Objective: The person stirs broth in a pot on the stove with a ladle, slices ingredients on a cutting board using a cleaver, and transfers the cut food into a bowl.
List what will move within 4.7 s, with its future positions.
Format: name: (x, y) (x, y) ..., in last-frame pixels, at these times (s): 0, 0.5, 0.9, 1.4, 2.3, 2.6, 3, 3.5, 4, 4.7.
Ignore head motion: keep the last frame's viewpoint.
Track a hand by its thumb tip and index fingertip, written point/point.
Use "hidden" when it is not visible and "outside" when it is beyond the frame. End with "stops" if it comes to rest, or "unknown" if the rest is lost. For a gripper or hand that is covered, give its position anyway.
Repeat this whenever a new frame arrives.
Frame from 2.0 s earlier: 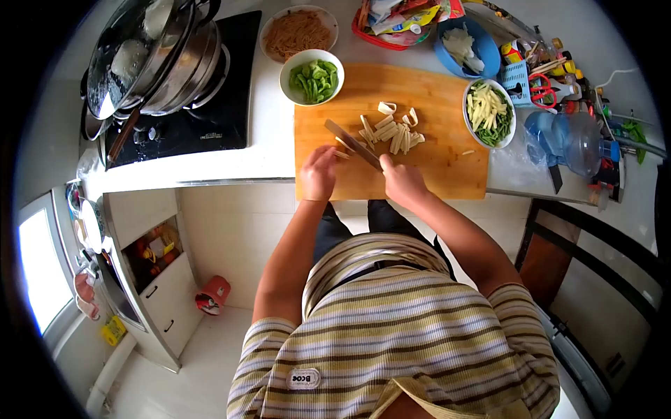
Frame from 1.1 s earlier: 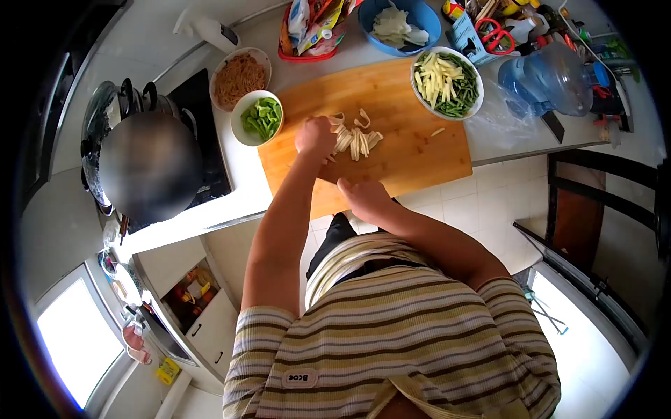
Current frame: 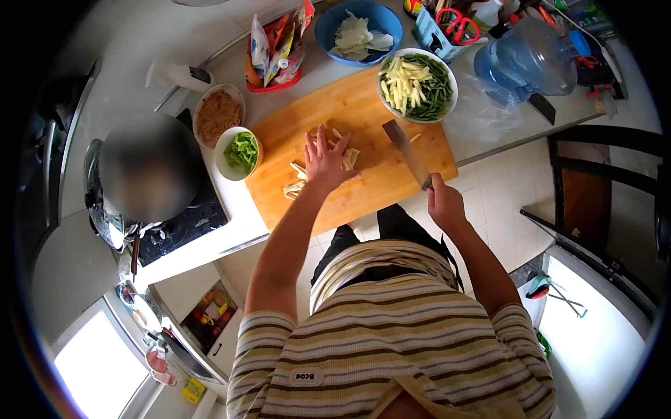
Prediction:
steel cleaver: (407, 153) (349, 160) (281, 204) (336, 147) (325, 155) (327, 161) (315, 153) (319, 161) (320, 162) (307, 163)
bunch of thick pale tofu skin pieces: (340, 156) (333, 184) (317, 211) (296, 193) (288, 198) (279, 206) stops
bunch of thin pale tofu skin strips: (296, 183) (296, 183) (295, 182) (305, 134) stops
left hand: (354, 172)/(347, 133) (362, 181)/(361, 173) (338, 215)/(336, 206) (306, 194)/(303, 188) (301, 188)/(296, 183) (298, 178)/(297, 175) (299, 168)/(296, 167) (294, 165)/(293, 164) (298, 174)/(296, 173) (301, 187)/(300, 167)
right hand: (430, 189)/(432, 182) (387, 173)/(384, 165) (315, 184)/(305, 183) (370, 158)/(368, 152) (360, 160)/(358, 153) (364, 164)/(363, 159) (349, 162)/(346, 155) (352, 176)/(347, 164) (351, 180)/(348, 167) (342, 175)/(337, 167)

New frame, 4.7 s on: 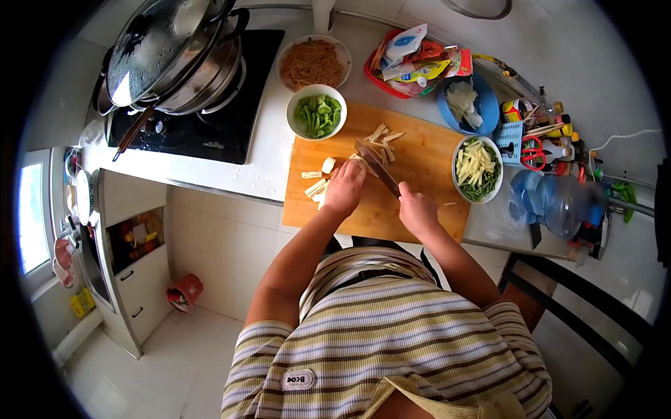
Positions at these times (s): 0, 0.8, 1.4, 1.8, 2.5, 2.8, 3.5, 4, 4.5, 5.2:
steel cleaver: (380, 171) (372, 166) (374, 170) (377, 157) (391, 170) (392, 171) (388, 172) (394, 177) (396, 181) (393, 188)
left hand: (354, 184)/(366, 167) (357, 184)/(365, 170) (357, 185)/(365, 175) (356, 186)/(367, 175) (356, 166)/(354, 157) (357, 175)/(356, 174) (359, 164)/(355, 162) (360, 150)/(361, 138) (362, 156)/(364, 152) (356, 162)/(360, 158)
right hand: (403, 200)/(404, 192) (395, 194)/(396, 181) (402, 203)/(398, 187) (394, 191)/(396, 177) (408, 200)/(411, 188) (406, 202)/(410, 191) (400, 203)/(405, 196) (405, 209)/(407, 202) (409, 215)/(411, 210) (409, 218)/(414, 214)

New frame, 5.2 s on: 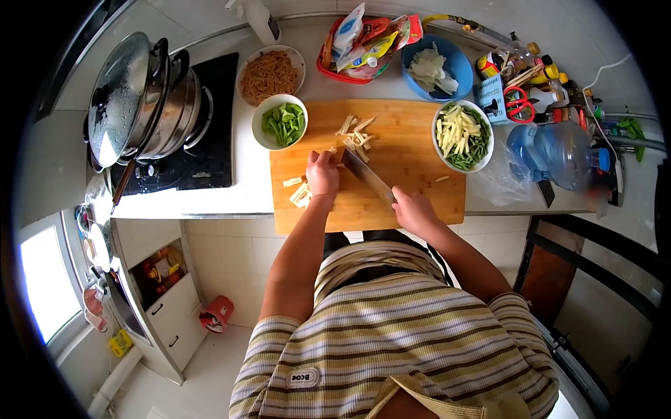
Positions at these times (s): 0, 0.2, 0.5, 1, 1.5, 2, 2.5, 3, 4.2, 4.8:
steel cleaver: (370, 177) (366, 182) (374, 176) (379, 167) (366, 162) (367, 165) (357, 170) (349, 159) (351, 152) (347, 171)
left hand: (329, 160)/(332, 155) (330, 163)/(330, 159) (332, 165)/(331, 162) (343, 186)/(346, 168) (344, 186)/(343, 168) (344, 188)/(349, 169) (343, 189)/(348, 170) (342, 188)/(348, 171) (330, 167)/(334, 165) (327, 170)/(330, 168)
right hand: (393, 205)/(398, 198) (393, 209)/(396, 204) (396, 205)/(401, 198) (401, 194)/(404, 185) (395, 183)/(398, 177) (393, 188)/(396, 182) (390, 196)/(387, 187) (382, 188)/(377, 172) (376, 184)/(373, 169) (378, 202)/(375, 190)

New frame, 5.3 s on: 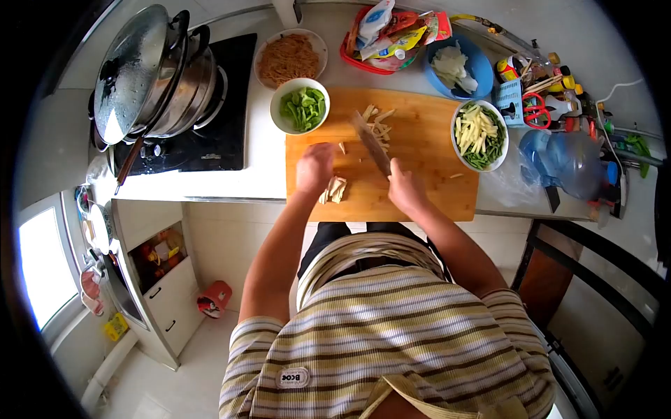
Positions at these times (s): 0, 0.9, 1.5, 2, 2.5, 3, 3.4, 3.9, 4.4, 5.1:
steel cleaver: (373, 147) (384, 154) (376, 156) (371, 144) (382, 152) (383, 153) (385, 154) (368, 158) (361, 156) (366, 152)
left hand: (324, 157)/(327, 150) (359, 158)/(361, 154) (353, 157)/(356, 154) (326, 161)/(328, 155) (318, 157)/(317, 157) (336, 157)/(337, 151) (338, 161)/(335, 152) (344, 156)/(345, 152) (340, 155)/(344, 152) (321, 161)/(322, 155)
right hand: (396, 180)/(396, 164) (404, 180)/(405, 167) (411, 180)/(405, 169) (395, 171)/(398, 162) (406, 180)/(408, 169) (404, 182)/(407, 166) (405, 179)/(408, 168) (397, 190)/(394, 174) (388, 186)/(384, 172) (394, 180)/(392, 170)

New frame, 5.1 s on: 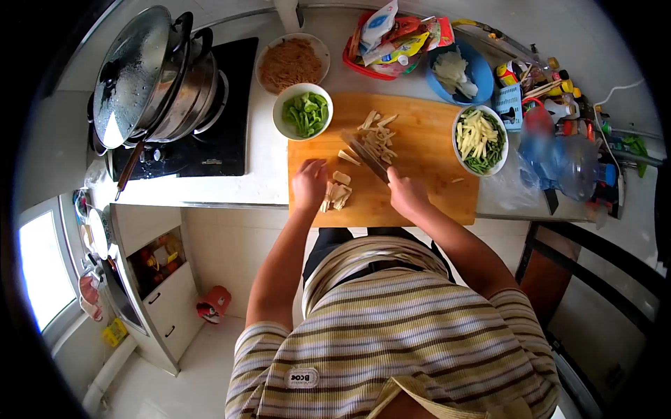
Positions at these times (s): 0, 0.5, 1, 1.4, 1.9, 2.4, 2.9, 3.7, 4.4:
steel cleaver: (368, 158) (383, 157) (382, 162) (371, 171) (380, 171) (375, 176) (364, 168) (368, 175) (381, 162)
left hand: (322, 168)/(324, 161) (343, 174)/(340, 168) (343, 178)/(345, 169) (353, 179)/(355, 172) (359, 193)/(367, 179) (361, 197)/(365, 177) (362, 198)/(364, 177) (360, 199)/(363, 180) (325, 192)/(321, 184)
right hand: (395, 187)/(393, 177) (407, 184)/(408, 173) (404, 190)/(404, 180) (396, 198)/(399, 191) (404, 198)/(406, 191) (415, 189)/(406, 179) (403, 187)/(394, 174) (405, 189)/(397, 179) (407, 185)/(407, 174)

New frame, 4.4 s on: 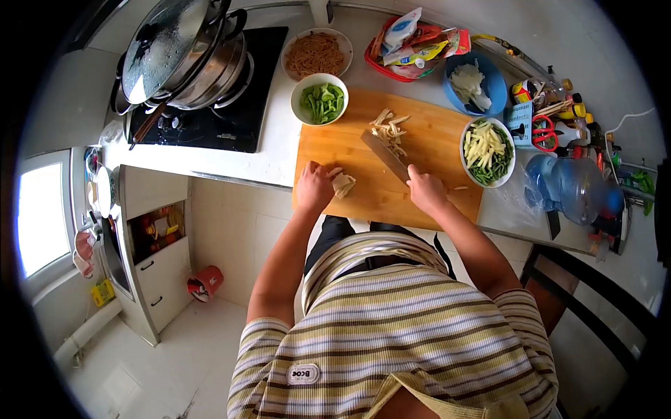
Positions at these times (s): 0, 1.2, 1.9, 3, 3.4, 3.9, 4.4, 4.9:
steel cleaver: (387, 157) (379, 165) (364, 158) (372, 165) (372, 166) (365, 171) (379, 162) (372, 167)
left hand: (329, 179)/(327, 171) (353, 167)/(358, 159) (353, 167)/(356, 163) (351, 160)/(352, 160) (348, 161)/(350, 160) (331, 182)/(331, 178) (346, 177)/(348, 170) (353, 170)/(355, 166)
right hand: (410, 183)/(411, 172) (409, 191)/(405, 179) (400, 185)/(396, 173) (400, 190)/(401, 181) (403, 191)/(397, 176) (391, 193)/(396, 186) (401, 191)/(405, 182) (400, 197)/(399, 189)

